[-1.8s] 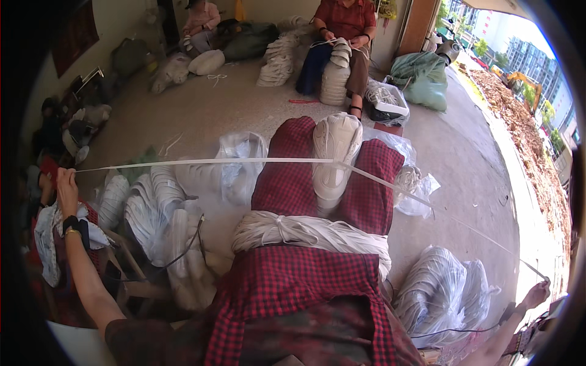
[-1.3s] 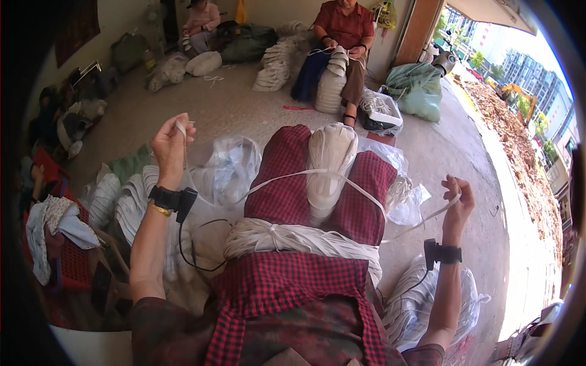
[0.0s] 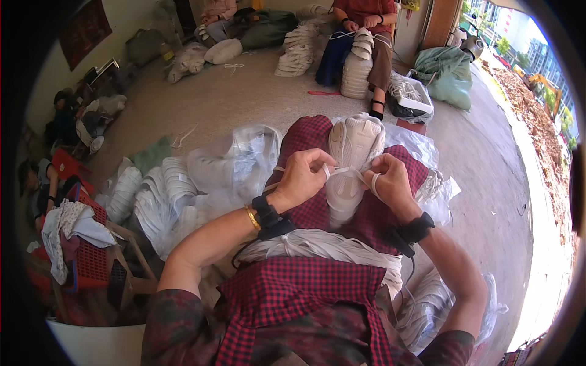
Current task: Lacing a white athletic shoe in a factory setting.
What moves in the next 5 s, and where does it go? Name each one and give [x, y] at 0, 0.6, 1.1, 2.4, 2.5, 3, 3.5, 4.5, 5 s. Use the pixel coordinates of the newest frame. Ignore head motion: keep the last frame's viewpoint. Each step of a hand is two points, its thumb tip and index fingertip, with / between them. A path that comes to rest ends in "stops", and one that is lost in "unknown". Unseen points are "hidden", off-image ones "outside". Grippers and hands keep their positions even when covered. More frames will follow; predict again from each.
white flat shoelace: [345, 170] [348, 170] [350, 170] [352, 166] [351, 165] [352, 168] [357, 173] [357, 169] [366, 174]
left hand: [332, 166]/[332, 164] [330, 169]/[331, 155] [334, 166]/[339, 157] [328, 163]/[338, 161] [331, 170]/[337, 162] [327, 166]/[331, 160] [335, 165]/[328, 153] [345, 122]/[353, 121] [354, 129]/[361, 132]
right hand: [366, 173]/[372, 168] [366, 174]/[371, 168] [367, 172]/[372, 167] [371, 179]/[366, 171] [371, 181]/[366, 172] [364, 175]/[365, 170] [377, 170]/[361, 169] [393, 176]/[371, 170] [372, 168]/[374, 166]

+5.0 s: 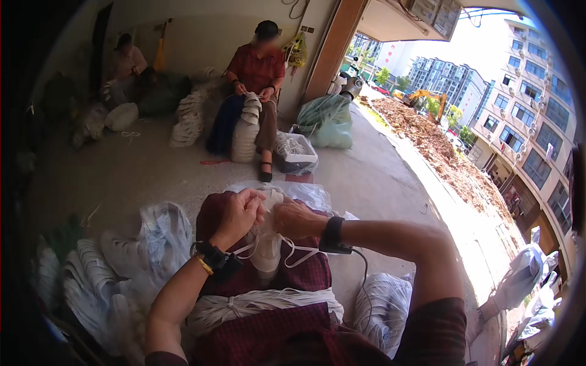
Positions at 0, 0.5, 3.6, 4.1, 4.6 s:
white flat shoelace: [275, 235] [274, 243] hidden [259, 229] [259, 235]
right hand: [278, 229]/[279, 227] [269, 230]/[275, 223] [279, 194]/[272, 181] [262, 171]/[260, 182] [256, 191]/[250, 185]

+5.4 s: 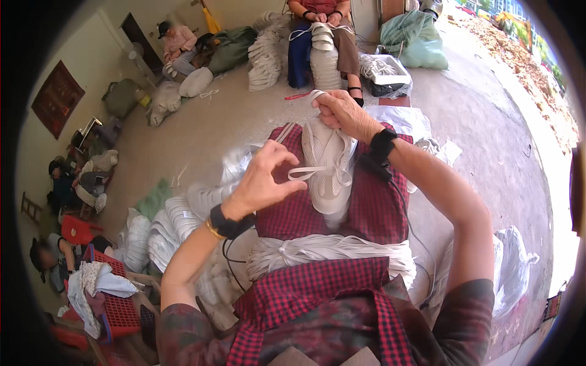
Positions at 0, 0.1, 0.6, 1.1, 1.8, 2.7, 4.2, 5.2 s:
white flat shoelace: [328, 168] [330, 167] [316, 132] [331, 135] [331, 158] [331, 156] [335, 151] [338, 164]
left hand: [301, 181]/[295, 166] [316, 203]/[317, 187] [329, 220]/[341, 201] [331, 214]/[340, 198] [335, 191]/[321, 188] [336, 189]/[322, 186] [334, 176]/[327, 172] [215, 138]/[224, 138]
right hand: [318, 114]/[314, 113] [316, 110]/[313, 109] [249, 68]/[256, 73] [308, 24]/[316, 31] [349, 176]/[341, 170] [351, 170]/[352, 167] [290, 19]/[323, 84] [492, 48]/[485, 49]

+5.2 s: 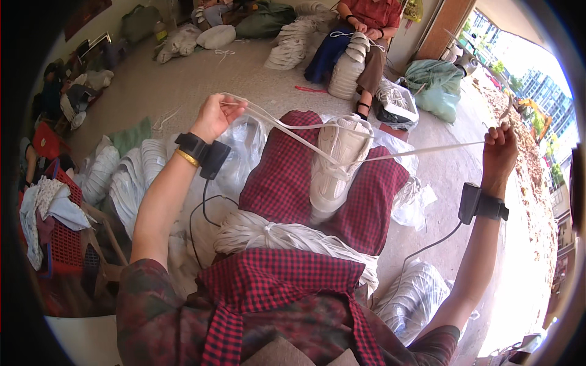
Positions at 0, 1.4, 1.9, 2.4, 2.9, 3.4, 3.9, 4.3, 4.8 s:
white flat shoelace: [341, 167] [342, 167] [351, 197] [337, 164] [335, 172] [334, 172] [335, 171] [345, 170] [326, 173]
left hand: [226, 96]/[234, 100] [241, 112]/[242, 108] [59, 65]/[61, 54] unknown
right hand: [508, 128]/[502, 126] [450, 183]/[451, 181] [561, 242]/[565, 230] [560, 238]/[564, 229] [358, 167]/[361, 168] [354, 168]/[358, 167] [350, 168]/[355, 168] [356, 167]/[361, 165] [342, 164]/[336, 153]

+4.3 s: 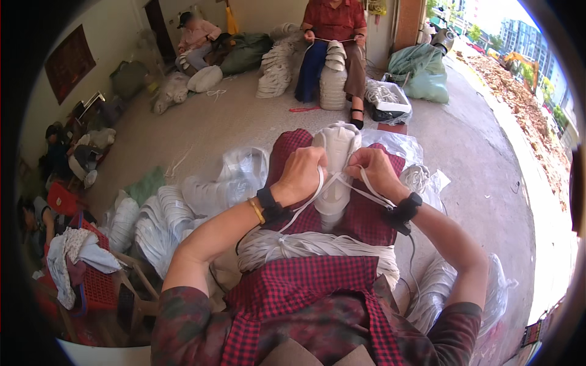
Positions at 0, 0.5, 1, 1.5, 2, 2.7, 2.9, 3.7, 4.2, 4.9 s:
white flat shoelace: [336, 176] [320, 183] [325, 177] [327, 180] [325, 177] [323, 183] [330, 181] [340, 174] [329, 174] [326, 170]
left hand: [318, 170]/[316, 167] [301, 177]/[320, 169] [295, 174]/[306, 172] [298, 170]/[312, 168] [309, 168]/[309, 168] [298, 125]/[300, 140] [321, 105]/[329, 120] [215, 117]/[206, 107] [316, 181]/[303, 180] [301, 173]/[296, 163]
right hand: [346, 171]/[350, 168] [332, 172]/[324, 163] [341, 181]/[334, 176] [331, 176]/[331, 172] [325, 149]/[327, 155] [322, 147]/[315, 152] [324, 166]/[322, 165] [428, 149]/[426, 150] [349, 163]/[358, 168] [365, 155]/[355, 143]

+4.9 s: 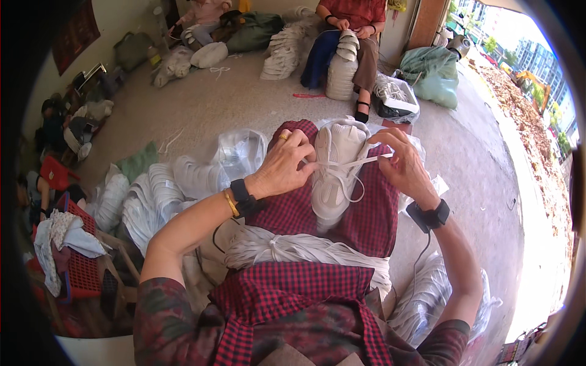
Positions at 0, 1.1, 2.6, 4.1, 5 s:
white flat shoelace: [339, 167] [334, 162] [332, 164] [365, 259] [336, 172]
left hand: [311, 166]/[308, 154] [324, 158]/[319, 140] [300, 151]/[291, 149] unknown
right hand: [383, 158]/[375, 142] [350, 181]/[353, 176] [359, 171]/[358, 160] unknown

